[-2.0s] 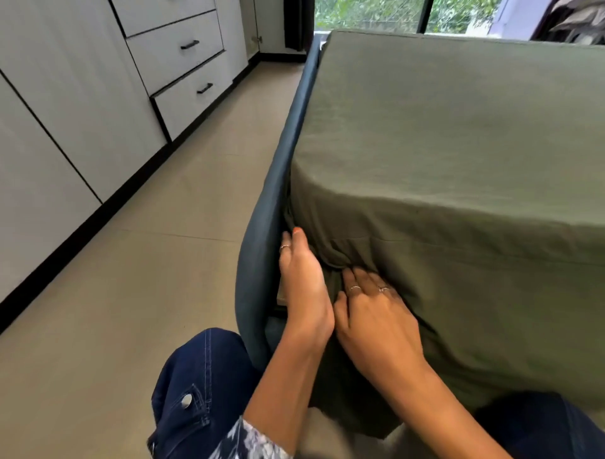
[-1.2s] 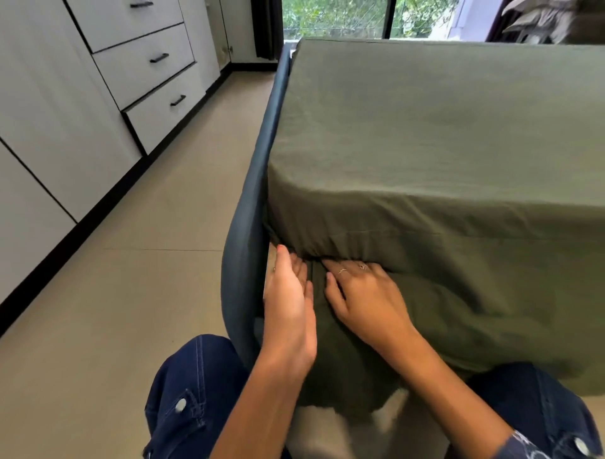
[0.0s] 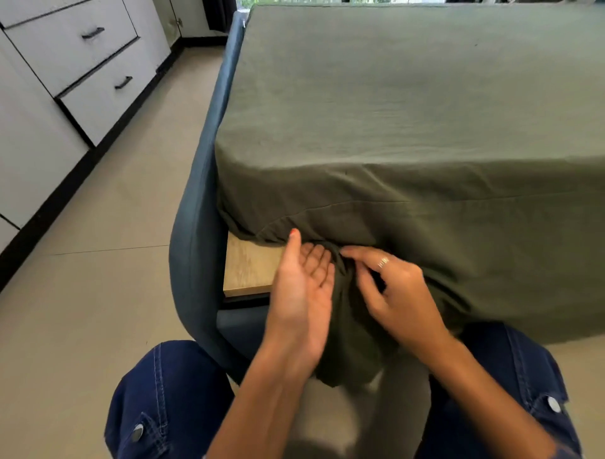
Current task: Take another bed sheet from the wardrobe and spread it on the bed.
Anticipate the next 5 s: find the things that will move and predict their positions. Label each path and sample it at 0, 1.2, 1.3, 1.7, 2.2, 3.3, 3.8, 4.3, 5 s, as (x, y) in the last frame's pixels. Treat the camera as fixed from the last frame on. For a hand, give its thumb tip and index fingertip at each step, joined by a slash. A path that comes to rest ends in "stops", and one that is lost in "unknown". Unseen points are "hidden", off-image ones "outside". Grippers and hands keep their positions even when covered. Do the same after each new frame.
olive green bed sheet: (411, 156) (465, 139) (465, 141) (474, 139) (505, 140) (504, 138) (452, 139) (452, 133) (440, 133)
left hand: (296, 231)/(312, 240) (403, 192)/(410, 205) (406, 185)/(417, 202) (366, 239)/(367, 234) (435, 258)/(419, 238) (314, 264)/(317, 251) (263, 243)/(257, 230) (263, 240)/(261, 253) (258, 234)/(261, 248)
right hand: (358, 263)/(344, 250) (412, 294)/(406, 256) (419, 275)/(411, 247) (407, 230)/(406, 244) (454, 292)/(442, 266) (485, 232)/(487, 241) (299, 266)/(320, 252) (316, 251)/(322, 248) (309, 244)/(311, 241)

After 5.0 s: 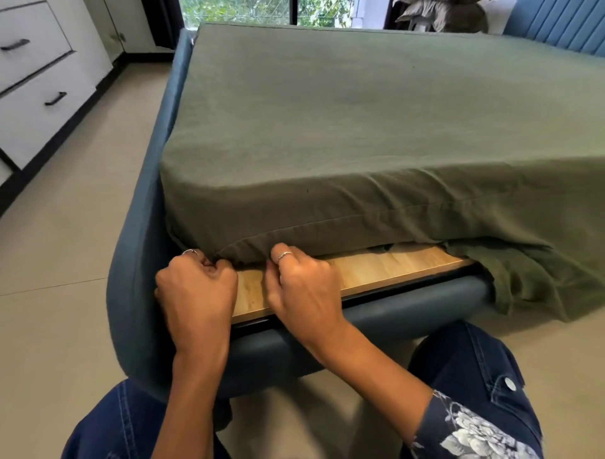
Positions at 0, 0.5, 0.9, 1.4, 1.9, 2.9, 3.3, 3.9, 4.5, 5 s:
olive green bed sheet: (392, 147) (389, 145) (381, 144) (445, 143) (442, 131) (474, 147) (519, 155) (493, 169) (472, 165) (478, 176)
left hand: (215, 259)/(219, 275) (203, 261)/(200, 264) (202, 236)/(171, 198) (308, 191)/(252, 109) (414, 158)/(393, 137) (429, 160)/(400, 138) (431, 156)/(399, 139) (471, 260)/(449, 245) (480, 259)/(454, 227) (447, 284)/(385, 250)
right hand: (272, 265)/(274, 262) (262, 283)/(260, 274) (261, 244)/(256, 241) (392, 197)/(390, 186) (412, 143)/(418, 130) (499, 167)/(509, 141) (491, 266)/(501, 238) (514, 251)/(494, 237) (463, 236)/(460, 243) (479, 264)/(461, 244)

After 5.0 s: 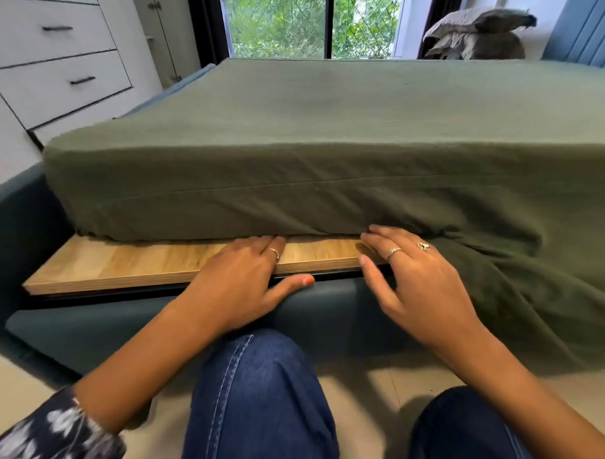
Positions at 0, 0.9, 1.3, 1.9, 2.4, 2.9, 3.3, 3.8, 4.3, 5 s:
olive green bed sheet: (359, 156) (422, 147) (441, 150) (451, 150) (465, 159) (474, 154) (483, 152) (476, 149) (472, 155) (524, 108)
left hand: (314, 275)/(285, 243) (452, 265)/(419, 228) (467, 253)/(453, 242) (497, 230)/(480, 230) (462, 271)/(468, 257) (502, 269)/(520, 242) (542, 271)/(513, 242) (569, 268)/(556, 222) (503, 265)/(508, 254) outside
right hand: (365, 258)/(364, 240) (430, 232)/(430, 244) (483, 287)/(482, 254) (505, 237)/(485, 233) (555, 276)/(578, 255) (586, 235)/(584, 223) (578, 254)/(556, 222) (562, 231)/(546, 234) (597, 234)/(588, 228) outside

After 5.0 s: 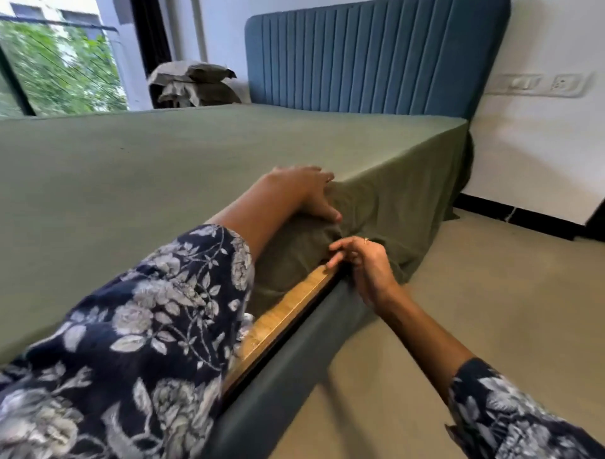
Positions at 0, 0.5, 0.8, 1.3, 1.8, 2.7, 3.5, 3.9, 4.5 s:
olive green bed sheet: (222, 180) (232, 170) (261, 167) (305, 177) (291, 182) (292, 185) (289, 185) (292, 182) (301, 180)
left hand: (340, 215)/(331, 168) (340, 216)/(328, 178) (339, 214)/(329, 175) (367, 244)/(358, 238) (358, 268)/(336, 257) (360, 280)/(340, 256) (360, 250)/(352, 234) (384, 243)/(372, 216) (389, 237)/(367, 210)
right hand: (343, 244)/(328, 250) (373, 236)/(382, 255) (359, 252)/(360, 264) (361, 239)/(359, 230) (362, 249)/(355, 240) (365, 249)/(349, 236) (404, 223)/(401, 226) (385, 227)/(396, 224) (384, 220)/(378, 219)

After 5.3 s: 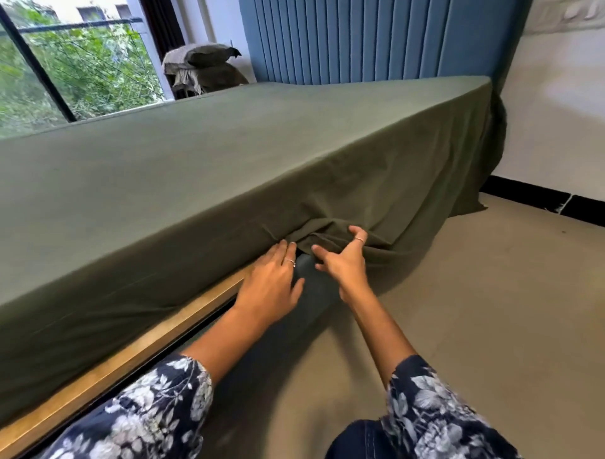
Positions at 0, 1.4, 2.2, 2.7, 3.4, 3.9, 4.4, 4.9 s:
olive green bed sheet: (251, 189) (274, 169) (269, 165) (276, 164) (274, 170) (270, 167) (279, 169) (294, 160)
left hand: (305, 272)/(293, 231) (306, 259)/(291, 235) (306, 239)/(298, 232) (313, 236)/(310, 241) (283, 244)/(282, 235) (274, 237)/(275, 229) (325, 226)/(330, 221) (334, 212)/(338, 209)
right hand: (312, 243)/(342, 228) (324, 236)/(315, 219) (336, 251)/(320, 224) (322, 234)/(313, 228) (318, 240)/(308, 225) (297, 221)/(310, 235) (370, 217)/(368, 213) (366, 193)/(367, 190)

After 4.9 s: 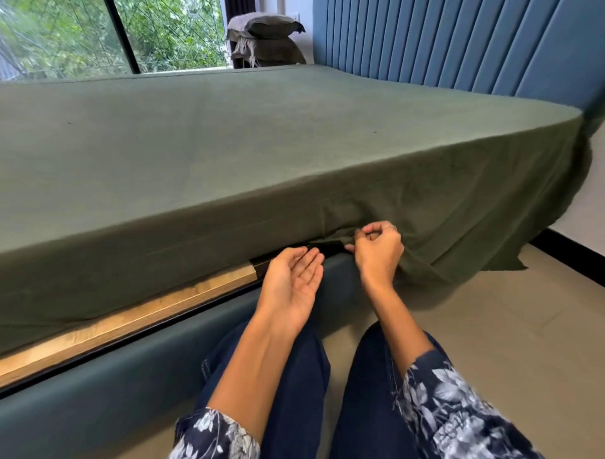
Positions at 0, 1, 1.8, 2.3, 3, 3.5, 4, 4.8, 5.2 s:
olive green bed sheet: (279, 175) (286, 170) (289, 169) (302, 169) (311, 158) (311, 153) (340, 147) (407, 140) (388, 135)
left hand: (306, 252)/(316, 247) (339, 234)/(331, 223) (315, 251)/(329, 258) (381, 241)/(370, 229) (396, 205)/(391, 194) (400, 195)/(396, 189) (443, 189)/(443, 165) (410, 212)/(443, 168) (431, 202)/(460, 168)
right hand: (361, 231)/(362, 230) (344, 236)/(347, 238) (365, 237)/(351, 232) (399, 229)/(402, 240) (443, 173)/(406, 183) (441, 166)/(421, 193) (456, 220)/(431, 240) (440, 205)/(433, 217) (472, 205)/(459, 216)

